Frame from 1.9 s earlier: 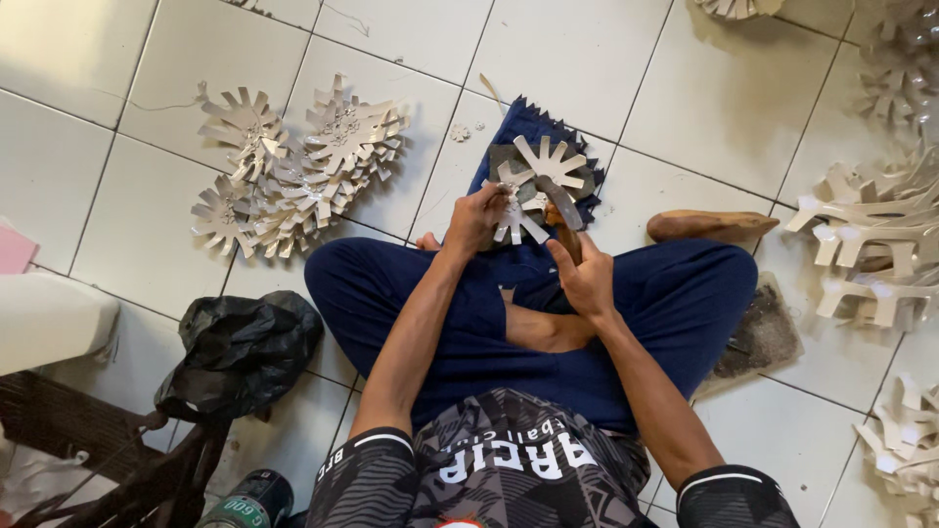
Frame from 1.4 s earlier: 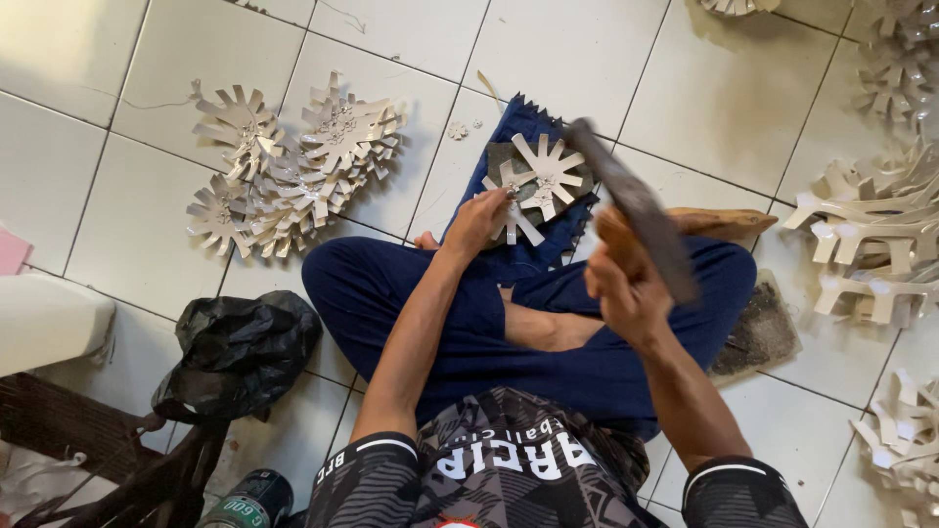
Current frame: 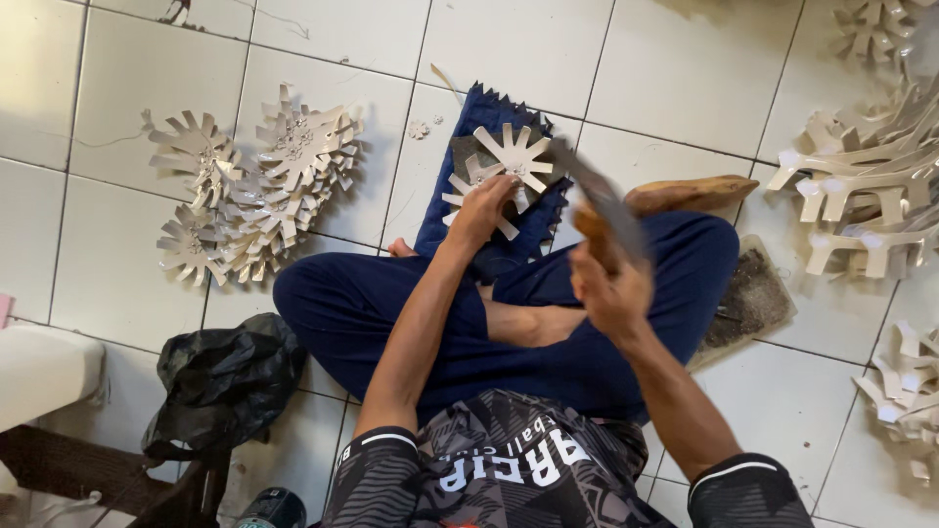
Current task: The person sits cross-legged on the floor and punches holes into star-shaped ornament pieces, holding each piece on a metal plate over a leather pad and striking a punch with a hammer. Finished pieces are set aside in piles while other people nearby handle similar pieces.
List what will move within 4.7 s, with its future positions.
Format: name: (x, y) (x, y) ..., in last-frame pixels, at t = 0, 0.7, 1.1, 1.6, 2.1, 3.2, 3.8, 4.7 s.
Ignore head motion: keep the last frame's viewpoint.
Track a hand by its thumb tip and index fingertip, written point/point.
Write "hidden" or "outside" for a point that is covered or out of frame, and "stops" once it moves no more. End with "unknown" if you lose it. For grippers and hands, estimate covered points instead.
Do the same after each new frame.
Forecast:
hammer with wooden handle: (599, 227) (581, 221) (570, 207) (556, 211) (583, 186) (605, 179) (502, 201) (476, 230)
thin metal punch: (515, 182) (502, 158) (516, 165) (518, 165) (456, 163) (464, 64) (349, 129) (189, 220)
cream star-shaped cutout piece: (502, 177) (502, 179) (502, 179) (501, 179) (497, 185) (613, 66) stops
left hand: (509, 196)/(516, 179) (504, 168)/(507, 159) (513, 176)/(518, 162) (512, 176)/(522, 160) (467, 175)/(458, 175) (494, 80)/(466, 72) (242, 184)/(223, 191) (200, 212)/(204, 215)
right hand: (581, 254)/(578, 261) (564, 239)/(568, 258) (560, 229)/(570, 251) (552, 222)/(561, 228) (569, 204)/(566, 225) (578, 194)/(576, 208) (511, 226)/(526, 205) (464, 238)/(471, 218)

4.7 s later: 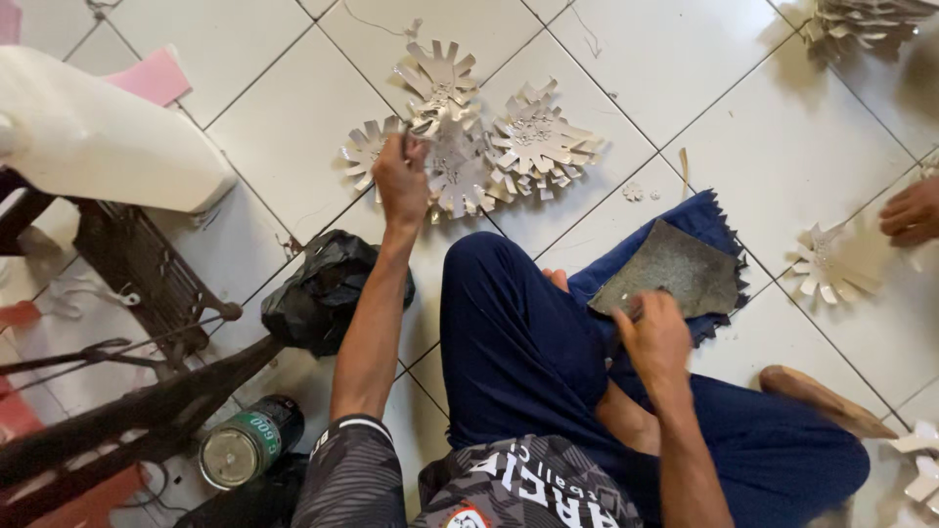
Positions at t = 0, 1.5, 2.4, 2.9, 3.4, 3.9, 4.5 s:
hammer with wooden handle: (631, 315) (630, 337) (726, 291) (726, 296) (708, 346) (765, 417) (694, 362)
thin metal punch: (406, 142) (587, 198) (614, 251) (618, 254) (642, 272) (647, 277) (643, 269)
cream star-shaped cutout piece: (455, 169) (656, 247) (665, 279) stops
left hand: (421, 142)/(419, 146) (612, 204)/(594, 212) (631, 268)/(616, 255) (629, 259)/(616, 253) (640, 279)/(648, 274) (635, 287)/(650, 278) (637, 279)/(646, 273)
right hand: (613, 313)/(634, 302) (639, 355)/(654, 339) (709, 292)/(732, 281) (705, 289)/(733, 281) (697, 346)/(693, 346) (730, 411)/(720, 405) (678, 372)/(688, 372)

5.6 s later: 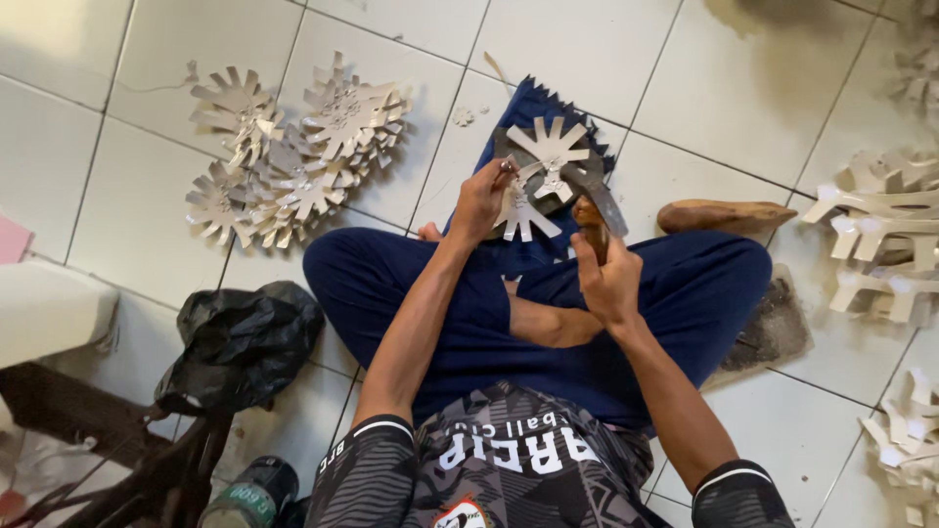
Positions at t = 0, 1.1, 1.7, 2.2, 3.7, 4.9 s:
hammer with wooden handle: (590, 220) (602, 185) (570, 181) (593, 196) (609, 201) (625, 195)
thin metal punch: (505, 169) (503, 146) (498, 158) (530, 155) (545, 176) (480, 170)
left hand: (505, 181)/(511, 172) (510, 169)/(510, 157) (505, 165)/(508, 157) (525, 165)/(535, 154) (543, 187)/(546, 173) (497, 166)/(481, 173)
right hand: (578, 238)/(587, 243) (577, 200)/(593, 205) (552, 193)/(572, 189) (577, 197)/(585, 210) (596, 213)/(598, 237) (611, 207)/(607, 227)

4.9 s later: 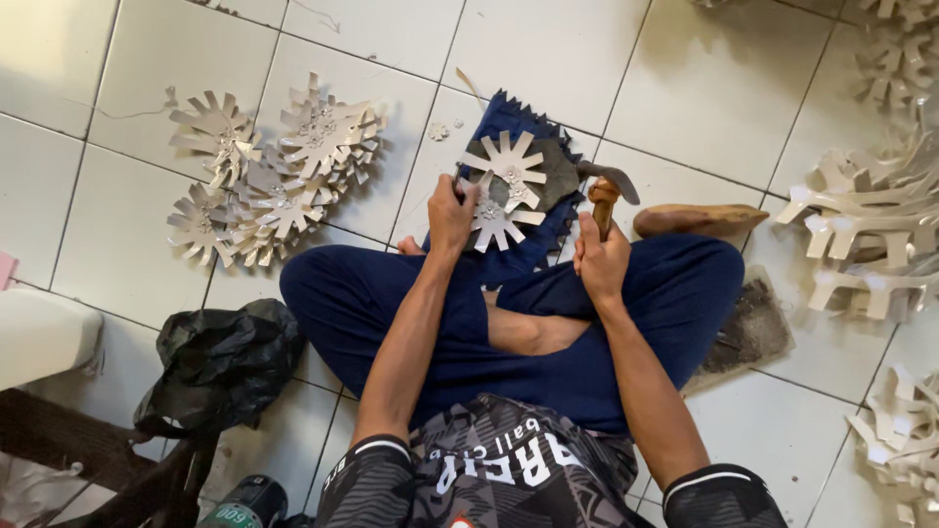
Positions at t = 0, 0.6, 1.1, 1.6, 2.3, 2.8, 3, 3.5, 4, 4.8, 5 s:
hammer with wooden handle: (603, 202) (607, 204) (627, 205) (582, 210) (531, 275) (523, 277) (524, 287) stops
thin metal punch: (456, 183) (435, 146) hidden hidden hidden hidden (125, 205) (451, 150) (438, 160) (457, 198) (454, 199)
cream star-shaped cutout piece: (502, 192) (498, 175) (544, 154) (629, 90) (629, 90) (629, 90) (629, 90) (629, 90) hidden hidden hidden
cream star-shaped cutout piece: hidden hidden hidden hidden hidden (252, 201) (236, 212) (531, 203) (547, 174) (511, 187) (508, 186)
left hand: (473, 179)/(459, 186) (465, 149)/(445, 161) (528, 113)/(518, 104) (421, 136)/(398, 132) (258, 156)/(240, 160) (185, 184)/(186, 183) (151, 202)/(157, 211) (467, 158)/(455, 167) (459, 173)/(440, 161) (474, 208)/(457, 204) (476, 208)/(454, 203)
right hand: (585, 216)/(583, 235) (590, 214)/(586, 238) (610, 213)/(600, 233) (568, 222)/(571, 234) (530, 294)/(539, 279) (511, 281)/(537, 279) (469, 251)/(472, 240) (566, 208)/(542, 212) (585, 168)/(583, 191) (556, 173)/(558, 172) (555, 170)/(570, 158)

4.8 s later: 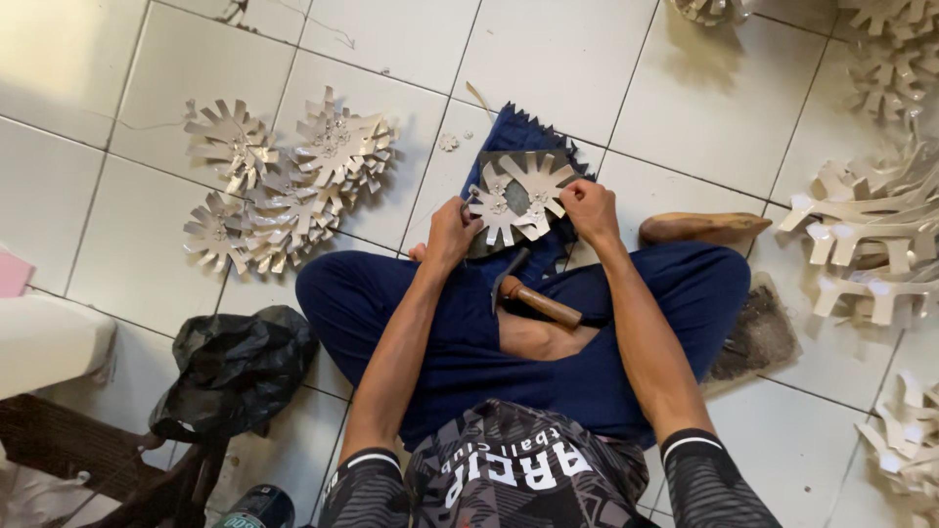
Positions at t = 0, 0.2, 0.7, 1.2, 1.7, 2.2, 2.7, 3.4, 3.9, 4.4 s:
hammer with wooden handle: (531, 298) (531, 298) (531, 298) (531, 298) (531, 298) (530, 295) (572, 258) (560, 237) (555, 260) (563, 254)
thin metal punch: (465, 210) (462, 211) (461, 199) (469, 214) (455, 187) (492, 198) (501, 207) (505, 206) (505, 205) (492, 193)
left hand: (482, 220)/(465, 216) (483, 220)/(462, 215) (473, 197)/(463, 200) (481, 223)/(467, 224) (465, 190)/(458, 192) (498, 205)/(501, 199) (505, 221)/(510, 209) (507, 216)/(510, 205) (507, 218)/(513, 203) (496, 201)/(501, 190)
right hand: (562, 186)/(563, 185) (561, 182)/(575, 172) (551, 201)/(556, 194) (559, 187)/(564, 184) (553, 198)/(559, 192) (540, 300)/(543, 296) (556, 276)/(567, 261) (547, 263)/(555, 257) (543, 277)/(557, 269) (546, 266)/(557, 275)

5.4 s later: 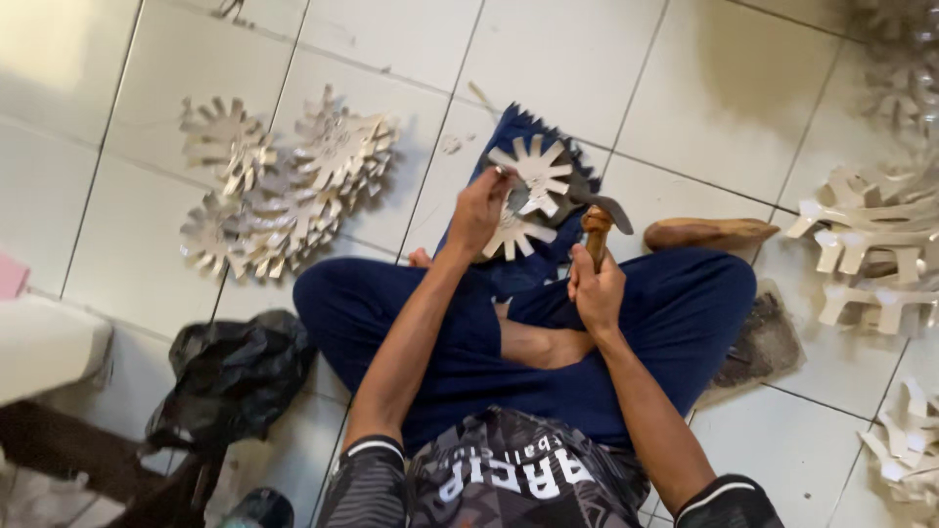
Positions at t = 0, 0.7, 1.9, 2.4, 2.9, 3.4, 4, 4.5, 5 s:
hammer with wooden handle: (597, 235) (643, 239) (588, 233) (656, 248) (604, 209) (615, 203) (650, 210) (527, 265) (536, 284)
thin metal punch: (502, 173) (538, 190) (534, 175) (538, 176) (467, 171) (469, 158) (570, 67) hidden hidden
cream star-shaped cutout piece: (524, 197) (521, 195) (524, 199) (525, 198) (522, 204) (518, 194) (649, 93) (652, 85) (652, 85)
left hand: (504, 185)/(509, 175) (531, 206)/(541, 191) (528, 187)/(536, 174) (528, 190)/(536, 172) (494, 180)/(472, 183) (491, 169)/(477, 172) (610, 74)/(581, 72) (359, 197)/(346, 205) (289, 179)/(256, 176)
right hand: (578, 246)/(575, 262) (619, 260)/(616, 269) (574, 245)/(578, 268) (608, 232)/(601, 242) (588, 222)/(586, 246) (600, 213)/(594, 237) (630, 217)/(616, 234) (538, 284)/(545, 265) (539, 299)/(555, 285)

